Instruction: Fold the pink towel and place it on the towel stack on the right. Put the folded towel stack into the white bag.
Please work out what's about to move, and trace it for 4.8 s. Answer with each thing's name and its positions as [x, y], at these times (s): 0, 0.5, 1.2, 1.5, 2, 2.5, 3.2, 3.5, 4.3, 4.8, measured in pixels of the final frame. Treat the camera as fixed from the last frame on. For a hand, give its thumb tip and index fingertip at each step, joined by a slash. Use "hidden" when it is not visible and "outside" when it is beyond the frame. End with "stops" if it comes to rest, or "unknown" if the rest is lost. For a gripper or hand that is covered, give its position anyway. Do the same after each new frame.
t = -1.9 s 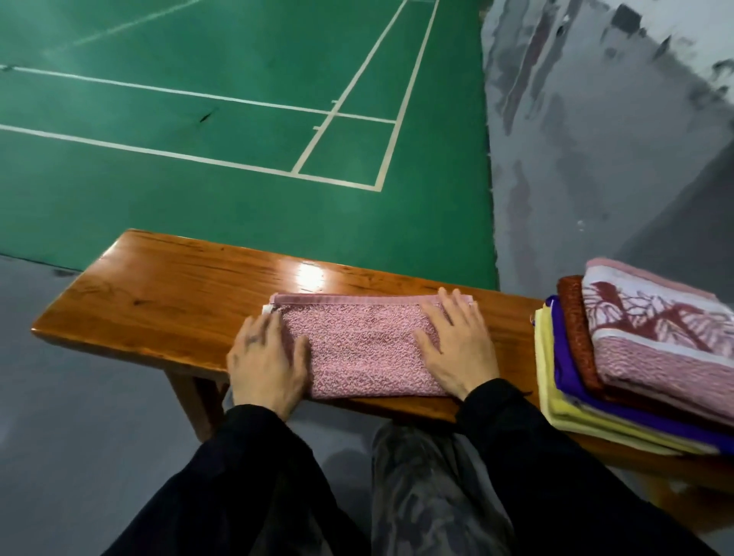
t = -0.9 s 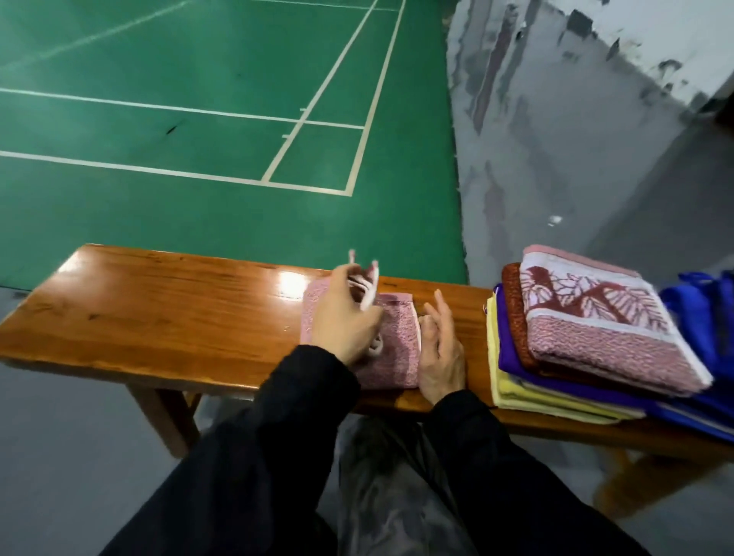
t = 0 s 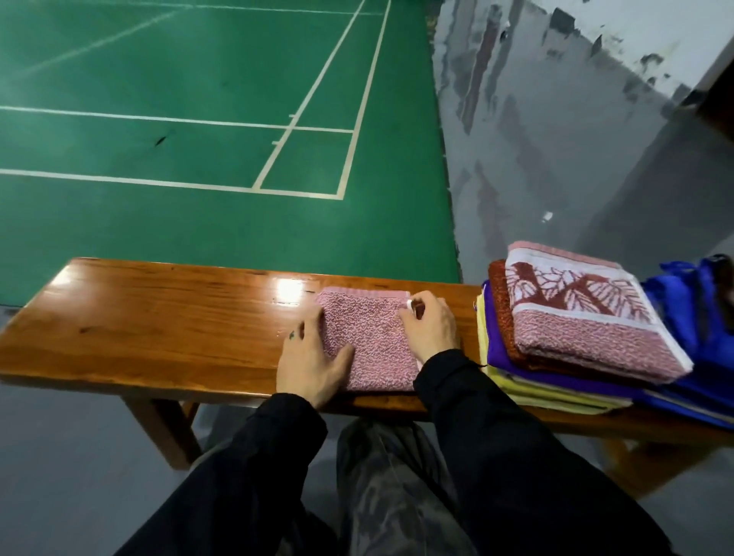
pink speckled towel: [367, 339] [375, 335] [371, 333] [370, 331] [361, 304] [591, 290] [564, 303] [459, 289] outside hidden
multicolored folded towel stack: [579, 327] [579, 327] [579, 327] [579, 327] [579, 327] [579, 327] [554, 386] [459, 377] hidden hidden
left hand: [354, 344]/[320, 308] [353, 291]/[345, 288] [383, 352]/[368, 307] [342, 324]/[313, 326] [359, 281]/[320, 205] [586, 288]/[526, 236] [534, 301]/[502, 310] [429, 299]/[437, 311] unknown
right hand: [401, 308]/[408, 306] [415, 289]/[420, 294] [379, 325]/[385, 294] [399, 325]/[424, 315] [381, 303]/[343, 316] [650, 266]/[681, 235] [616, 313]/[578, 320] [501, 302]/[477, 309] outside unknown

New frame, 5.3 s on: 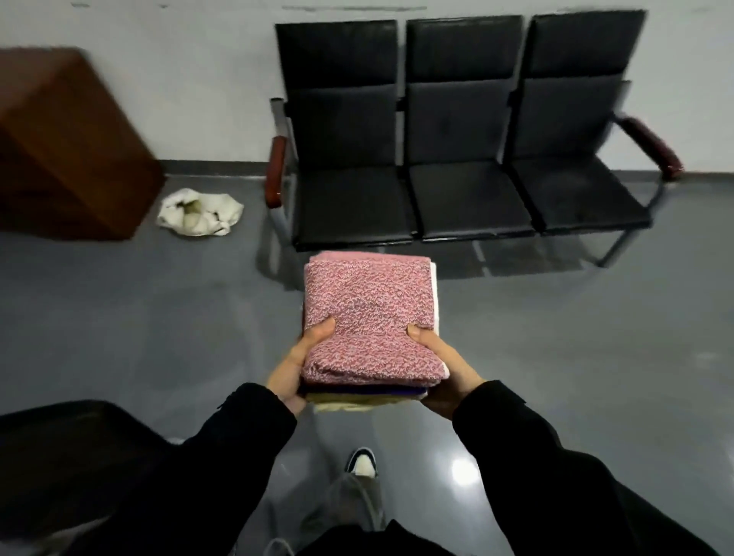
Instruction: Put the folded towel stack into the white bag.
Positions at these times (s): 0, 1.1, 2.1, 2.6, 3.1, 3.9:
pink speckled towel: [372, 319] [110, 104] hidden hidden [161, 218] [161, 204]
multicolored folded towel stack: [365, 397] [126, 133] hidden hidden [159, 207] [150, 214]
white zippered duffel bag: [200, 213] [200, 213] [200, 213] [186, 225] [182, 210] [174, 225]
left hand: [344, 327]/[351, 325] [90, 91]/[97, 120] [131, 174]/[135, 181] [141, 210]/[140, 207] [140, 198]/[138, 195] [138, 201]/[143, 196]
right hand: [401, 331]/[390, 326] [121, 102]/[122, 115] unknown

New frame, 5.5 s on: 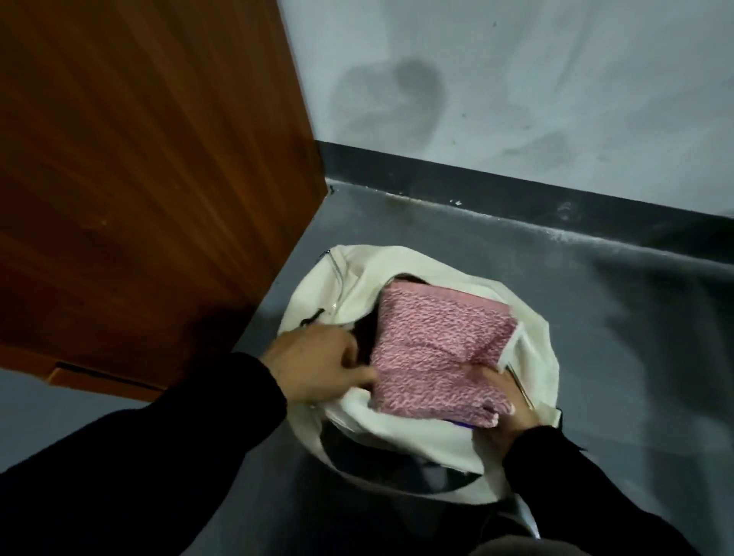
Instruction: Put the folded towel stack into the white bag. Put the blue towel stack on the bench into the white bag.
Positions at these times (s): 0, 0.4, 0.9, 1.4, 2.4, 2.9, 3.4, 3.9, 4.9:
pink speckled towel: [442, 353] [405, 385] [393, 354] [380, 368] hidden hidden hidden hidden hidden
multicolored folded towel stack: [456, 422] [398, 304] [399, 407] [386, 412] hidden hidden hidden hidden hidden
white zippered duffel bag: [419, 367] [427, 376] [423, 374] [416, 379] [414, 373] [402, 369] hidden hidden hidden
left hand: [375, 371]/[340, 366] [355, 303]/[344, 291] [370, 281]/[358, 251] [335, 301]/[338, 276] [351, 316]/[354, 293] [370, 314]/[355, 283] unknown
right hand: [461, 358]/[455, 357] [433, 394]/[434, 359] [408, 352]/[395, 357] [413, 352]/[418, 352] [349, 353]/[340, 330] [352, 381]/[343, 394] unknown

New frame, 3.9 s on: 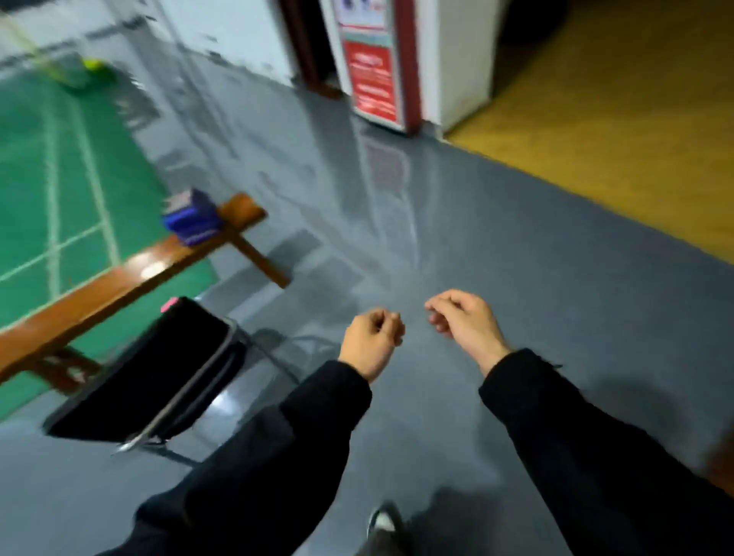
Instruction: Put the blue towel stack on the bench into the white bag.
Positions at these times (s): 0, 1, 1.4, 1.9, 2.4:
blue towel stack with brown top: [192, 217] [192, 217] [192, 217] [182, 229] [192, 236]
left hand: [397, 313]/[400, 334] [163, 179]/[170, 184] [109, 162]/[115, 170] [150, 194]/[129, 210] [143, 194]/[152, 207]
right hand: [436, 302]/[429, 309] [173, 161]/[174, 166] [137, 153]/[139, 155] [127, 179]/[166, 187] [158, 193]/[164, 200]

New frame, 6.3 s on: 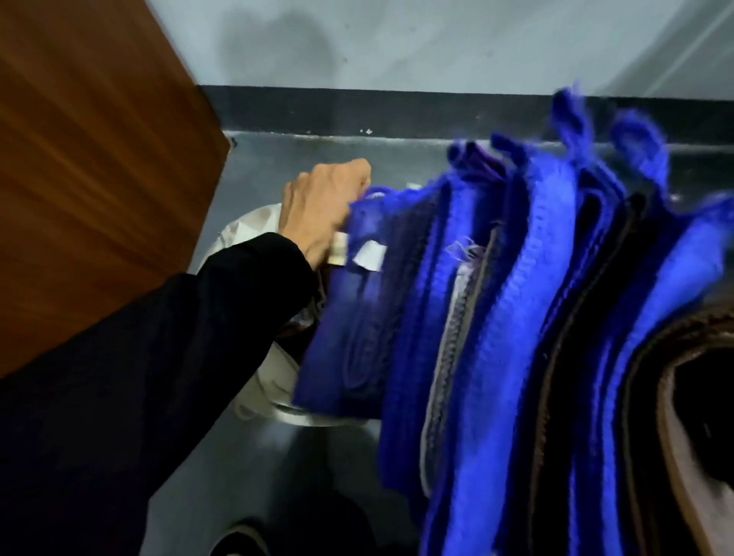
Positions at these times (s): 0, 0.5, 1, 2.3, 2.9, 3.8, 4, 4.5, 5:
blue towel stack with brown top: hidden hidden [403, 360] [420, 289] [424, 318] [374, 312] [386, 310] [434, 291] [434, 291]
white zippered duffel bag: hidden hidden [344, 324] [339, 317] [349, 314] [347, 305] [350, 324] [375, 313] [366, 309]

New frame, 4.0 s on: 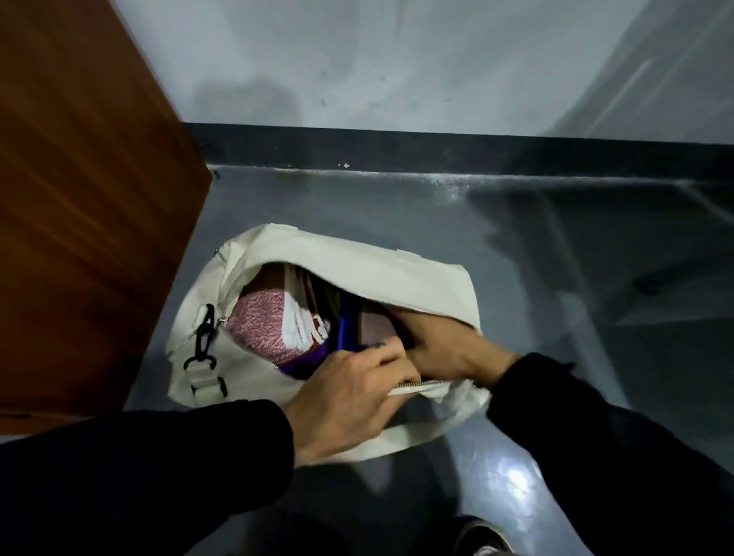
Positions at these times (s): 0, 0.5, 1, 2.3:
blue towel stack with brown top: [365, 324] [407, 303] [407, 303] hidden
white zippered duffel bag: [330, 338] [354, 330] [345, 324] [319, 337]
left hand: [413, 393]/[416, 386] [230, 330]/[204, 322] [202, 317]/[203, 329] [282, 306]/[282, 302]
right hand: [376, 345]/[369, 292] [307, 309]/[305, 319] [222, 334]/[213, 308] [393, 312]/[393, 307]

